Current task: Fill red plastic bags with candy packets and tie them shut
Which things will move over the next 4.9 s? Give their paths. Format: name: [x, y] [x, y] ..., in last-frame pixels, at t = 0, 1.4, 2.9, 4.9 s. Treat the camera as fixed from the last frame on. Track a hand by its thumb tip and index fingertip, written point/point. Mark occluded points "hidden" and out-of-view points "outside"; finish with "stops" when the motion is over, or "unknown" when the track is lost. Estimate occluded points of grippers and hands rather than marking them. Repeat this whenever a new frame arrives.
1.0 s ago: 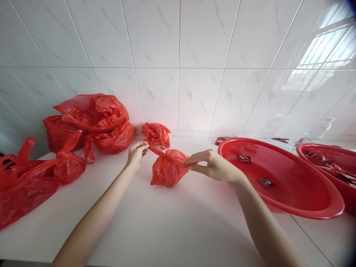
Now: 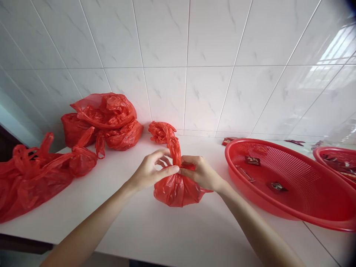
red plastic bag: [179, 185] [87, 161] hidden hidden
red plastic bag: hidden hidden [182, 124] [188, 175]
left hand: [178, 168]/[179, 157] [77, 136]/[70, 133] [176, 119]/[178, 112] [175, 174]/[183, 165]
right hand: [178, 170]/[179, 173] [208, 153]/[202, 145] [208, 142]/[205, 130] [200, 171]/[202, 176]

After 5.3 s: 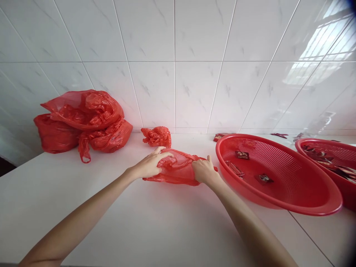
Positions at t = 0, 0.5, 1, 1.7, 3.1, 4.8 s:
red plastic bag: [178, 168] [180, 175] [178, 174] [189, 173] stops
bunch of candy packets: [248, 167] [248, 167] [248, 167] [248, 167] hidden [230, 169]
left hand: [158, 170]/[173, 159] [160, 175]/[162, 171] [162, 181]/[166, 172] [179, 171]/[178, 158] [177, 168]/[175, 157] [176, 169]/[175, 158]
right hand: [200, 175]/[196, 174] [202, 180]/[197, 176] [193, 178]/[193, 172] unknown

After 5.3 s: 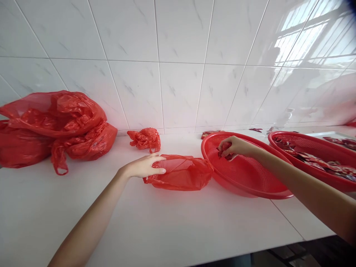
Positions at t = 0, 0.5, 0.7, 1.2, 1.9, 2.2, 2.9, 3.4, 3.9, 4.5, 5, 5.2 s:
red plastic bag: [179, 173] [175, 175] [174, 177] [171, 173] [165, 171] [163, 165] [159, 167] [153, 163] [161, 156] [165, 173] stops
bunch of candy packets: [224, 151] [180, 162] [171, 168] [169, 170] [167, 169] [165, 168] hidden hidden hidden hidden hidden hidden
left hand: [166, 170]/[165, 159] [159, 178]/[163, 158] [151, 180]/[163, 158] [147, 180]/[163, 159] [132, 169]/[147, 150] [139, 144]/[143, 134] [162, 133]/[163, 127] [138, 125]/[132, 111] [128, 120]/[126, 115] [157, 133]/[159, 132] [160, 136]/[160, 134] [161, 142]/[160, 136]
right hand: [221, 157]/[222, 153] [183, 170]/[180, 167] [176, 174]/[171, 171] [176, 168]/[173, 162] [194, 155]/[195, 157] [180, 146]/[185, 149] [168, 138]/[160, 125] [175, 126]/[170, 135] [182, 123]/[182, 130] [163, 148]/[172, 154] [161, 137]/[169, 155] [163, 135]/[164, 150]

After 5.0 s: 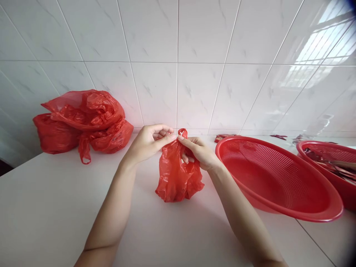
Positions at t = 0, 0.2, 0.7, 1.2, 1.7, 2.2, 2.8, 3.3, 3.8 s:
red plastic bag: [178, 174] [179, 174] [183, 171] [183, 172] [187, 166] [177, 163] [178, 160] [185, 173] [178, 164]
left hand: [177, 136]/[177, 134] [179, 142]/[177, 136] [184, 149]/[180, 138] [186, 149]/[191, 143] [181, 138]/[183, 133] [170, 139]/[170, 135] [165, 136]/[163, 134] [194, 146]/[194, 137] [183, 131]/[180, 129]
right hand: [178, 137]/[185, 156] [181, 135]/[180, 150] [183, 136]/[180, 148] [186, 139]/[189, 148] [190, 141]/[193, 144] [200, 157]/[199, 160] [202, 150]/[203, 156] [188, 133]/[192, 140] [182, 150]/[179, 146]

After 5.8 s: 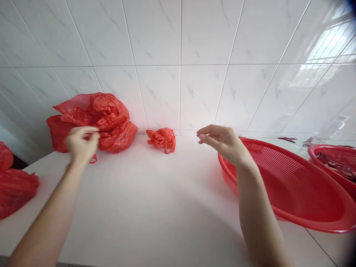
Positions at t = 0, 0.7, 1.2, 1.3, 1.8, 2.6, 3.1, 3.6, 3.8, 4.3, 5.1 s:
red plastic bag: hidden [156, 123] [178, 136] [178, 139] [200, 148] [191, 145] [182, 147] [180, 155] [180, 149] [181, 157] [176, 151]
red plastic bag: hidden [155, 116] [161, 115] [165, 120] [147, 125] [149, 136] stops
left hand: [115, 130]/[115, 127] [149, 117]/[146, 124] [160, 127]/[162, 129] [163, 128]/[163, 131] [141, 122]/[139, 124] [186, 147]/[187, 134] [163, 153]/[172, 146] [172, 145]/[180, 141] [167, 143]/[171, 139] [175, 152]/[167, 151] [160, 157]/[162, 141]
right hand: [200, 136]/[198, 137] [196, 142]/[194, 140] [186, 142]/[198, 116] [186, 145]/[191, 123] [210, 138]/[205, 137] [214, 136]/[204, 133] [224, 142]/[215, 141] [184, 153]/[183, 151] [194, 148]/[189, 143] [196, 147]/[185, 146] [203, 155]/[195, 146]

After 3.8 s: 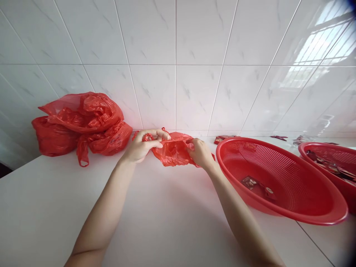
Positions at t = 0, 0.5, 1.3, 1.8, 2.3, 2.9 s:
red plastic bag: [176, 151] [178, 158] [173, 152] [173, 159] [174, 159] [172, 168]
left hand: [163, 145]/[167, 141] [172, 153]/[164, 152] [156, 158]/[157, 142] [159, 156]/[166, 157] [152, 160]/[164, 149] [150, 170]/[167, 160]
right hand: [190, 149]/[186, 143] [193, 148]/[182, 147] [200, 156]/[192, 146] [192, 152]/[186, 149] [199, 163]/[194, 156] [191, 159]/[180, 152]

